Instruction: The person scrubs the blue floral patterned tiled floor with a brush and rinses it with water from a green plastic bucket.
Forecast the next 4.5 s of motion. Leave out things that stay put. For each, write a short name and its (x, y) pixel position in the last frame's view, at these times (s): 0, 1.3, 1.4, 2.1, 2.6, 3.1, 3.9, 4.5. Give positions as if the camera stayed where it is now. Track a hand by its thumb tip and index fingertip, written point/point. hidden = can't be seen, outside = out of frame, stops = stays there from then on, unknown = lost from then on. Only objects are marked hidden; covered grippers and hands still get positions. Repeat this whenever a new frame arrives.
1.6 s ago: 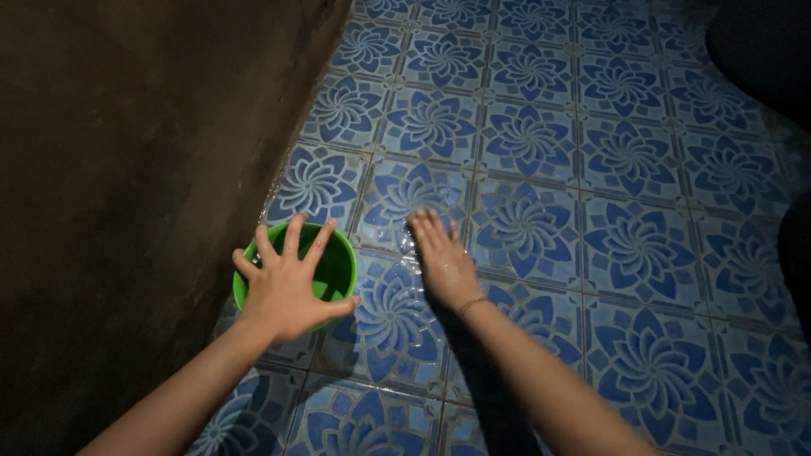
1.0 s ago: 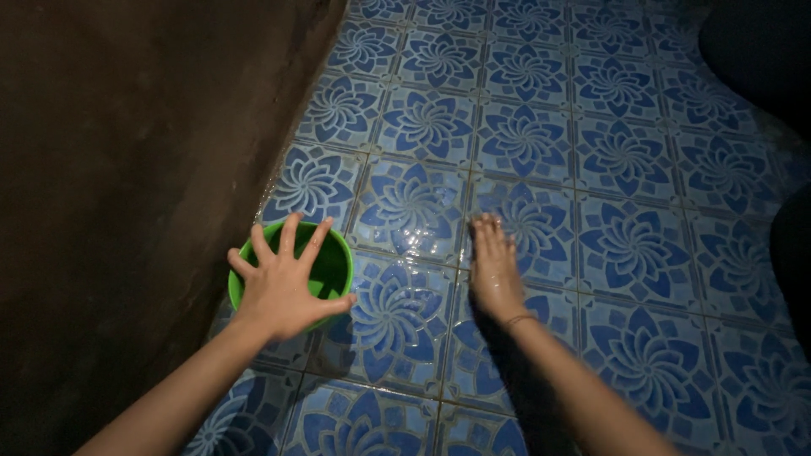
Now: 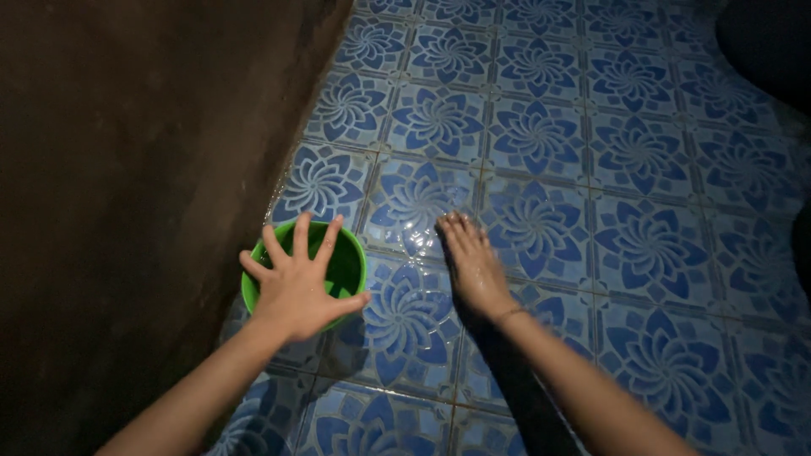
green plastic water dipper with long handle: (304, 275) (307, 264) (307, 262) (310, 265) (314, 260) (322, 256) (322, 254) (313, 260)
left hand: (366, 302)/(335, 218) (373, 288)/(334, 206) (373, 288)/(334, 205) (376, 291)/(337, 204) (382, 287)/(340, 202) (390, 285)/(347, 198) (392, 282)/(347, 199) (381, 286)/(340, 201)
right hand: (472, 259)/(442, 217) (478, 226)/(454, 187) (465, 236)/(441, 195) (380, 197)/(363, 166) (420, 169)/(409, 135) (371, 228)/(342, 196) (349, 183)/(323, 153) (429, 227)/(397, 199)

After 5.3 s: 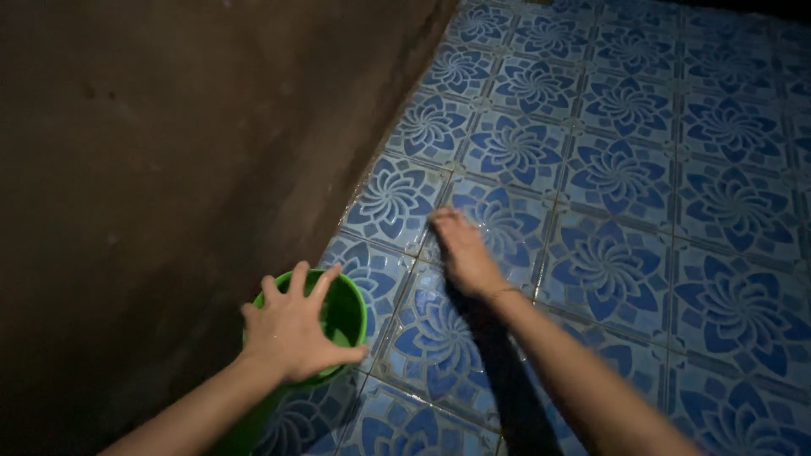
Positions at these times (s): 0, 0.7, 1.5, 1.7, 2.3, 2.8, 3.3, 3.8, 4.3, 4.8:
green plastic water dipper with long handle: (307, 327) (291, 346) (291, 346) (291, 346) (297, 325) (292, 327) (288, 335) (291, 329) stops
small wooden scrub brush: hidden hidden hidden hidden (400, 211) (400, 241) (420, 254) (484, 263) (425, 353) (396, 325)
left hand: (362, 360)/(333, 267) (314, 375)/(308, 341) (380, 219)/(395, 239) (416, 205)/(417, 217) (368, 290)/(339, 254) (364, 290)/(335, 258) (361, 289)/(329, 260) (360, 276)/(324, 249) stops
right hand: (446, 246)/(431, 222) (400, 265)/(364, 232) (416, 269)/(408, 245) (413, 284)/(398, 249) (410, 241)/(390, 207) (421, 263)/(394, 235) (429, 287)/(404, 250) (481, 286)/(474, 261) (437, 382)/(409, 358) (417, 357)/(378, 331)

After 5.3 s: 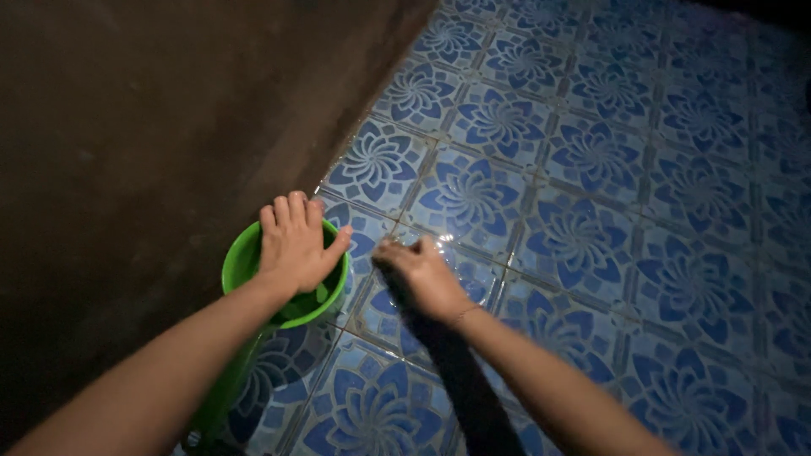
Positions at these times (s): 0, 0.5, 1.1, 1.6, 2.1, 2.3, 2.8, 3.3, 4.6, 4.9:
green plastic water dipper with long handle: (286, 272) (283, 273) (282, 276) (296, 263) (312, 247) (313, 242) (311, 234) (316, 231) (317, 223) (317, 216)
small wooden scrub brush: (397, 256) (409, 282) (473, 268) (468, 300) (524, 300) (515, 257) (453, 319) (522, 215) (424, 208) (489, 210)
left hand: (348, 233)/(312, 211) (348, 234)/(315, 209) (344, 232)/(310, 211) (351, 213)/(312, 206) (362, 199)/(323, 193) (364, 198)/(325, 191) (362, 195)/(329, 186) (367, 198)/(337, 190) (368, 193)/(338, 184) (371, 190)/(342, 181)
right hand: (392, 274)/(371, 256) (420, 306)/(386, 289) (474, 288)/(461, 266) (480, 339)/(453, 306) (539, 329)/(510, 302) (515, 283)/(501, 250) (457, 338)/(438, 320) (510, 228)/(516, 206) (425, 228)/(414, 199) (487, 226)/(473, 202)

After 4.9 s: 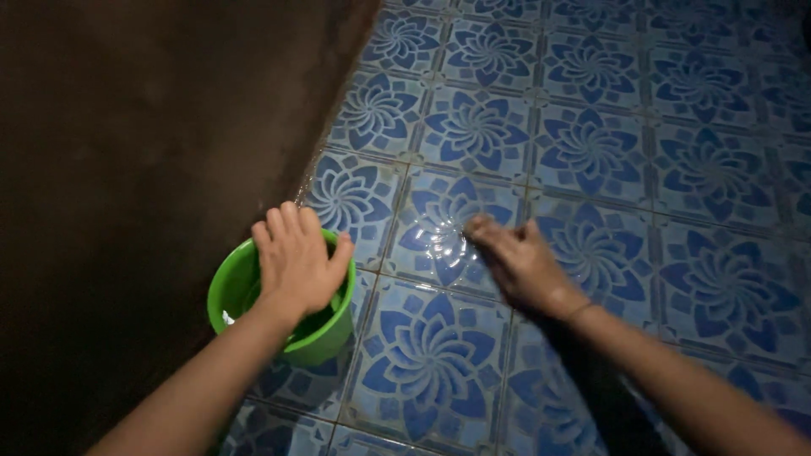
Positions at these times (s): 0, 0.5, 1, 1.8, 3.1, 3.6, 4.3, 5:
green plastic water dipper with long handle: (281, 294) (289, 287) (287, 284) (281, 296) (324, 321) (372, 312) (380, 303) (381, 308)
small wooden scrub brush: (487, 236) (430, 189) (412, 343) (426, 356) (582, 379) (601, 342) (653, 362) (629, 402)
left hand: (347, 236)/(312, 230) (352, 229)/(318, 224) (352, 226)/(313, 220) (341, 234)/(291, 224) (402, 310)/(322, 253) (456, 319)/(402, 240) (459, 313)/(409, 235) (461, 315)/(408, 236)
right hand: (488, 253)/(467, 229) (431, 208)/(414, 183) (429, 366)/(392, 344) (454, 375)/(407, 360) (583, 416)/(566, 366) (588, 372)/(587, 326) (634, 386)/(635, 342) (625, 437)/(609, 387)

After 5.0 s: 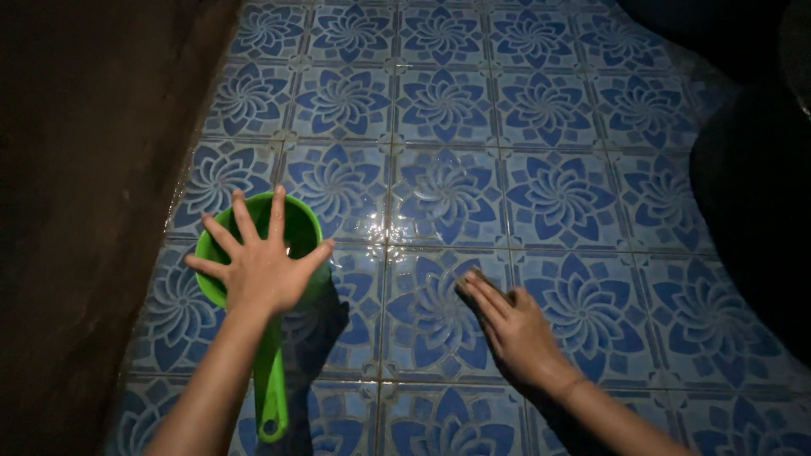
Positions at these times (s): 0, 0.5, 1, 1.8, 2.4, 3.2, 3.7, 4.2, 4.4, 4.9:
small wooden scrub brush: (478, 289) (438, 326) (402, 310) (411, 352) (416, 321) (396, 361) (459, 283) (479, 270) (482, 272) (462, 279)
left hand: (331, 246)/(276, 190) (331, 247)/(276, 190) (331, 247)/(277, 189) (330, 247)/(276, 189) (330, 247)/(276, 189) (328, 247)/(276, 189) (331, 248)/(277, 190) (288, 248)/(251, 240) (282, 245)/(283, 257) (465, 220)/(452, 238)
right hand: (479, 316)/(462, 281) (441, 352)/(419, 321) (409, 338)/(382, 309) (428, 375)/(396, 360) (434, 343)/(399, 326) (413, 378)/(376, 361) (469, 303)/(446, 275) (503, 264)/(476, 252) (505, 262)/(480, 252) (479, 265)/(452, 257)

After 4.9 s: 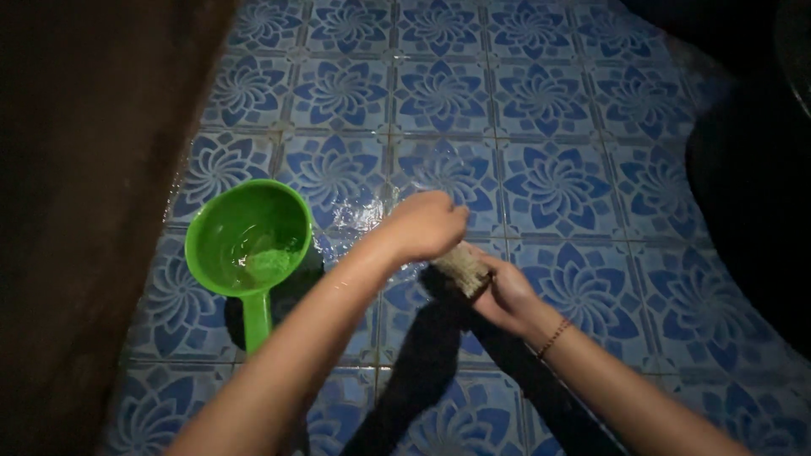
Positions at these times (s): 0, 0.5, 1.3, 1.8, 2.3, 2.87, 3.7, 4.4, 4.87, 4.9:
small wooden scrub brush: (461, 267) (454, 249) (463, 244) (406, 316) (406, 261) (429, 244) (393, 292) (500, 258) (456, 320) (465, 319)
left hand: (465, 206)/(452, 225) (290, 206)/(245, 175) (318, 216)/(251, 168) (315, 218)/(251, 170) (313, 217)/(252, 171) stops
right hand: (479, 254)/(452, 246) (462, 263)/(457, 231) (464, 269)/(462, 241) (404, 339)/(395, 322) (396, 281)/(394, 262) (417, 262)/(415, 243) (389, 316)/(376, 296) (485, 276)/(481, 254) (446, 340)/(438, 314) (456, 337)/(449, 311)

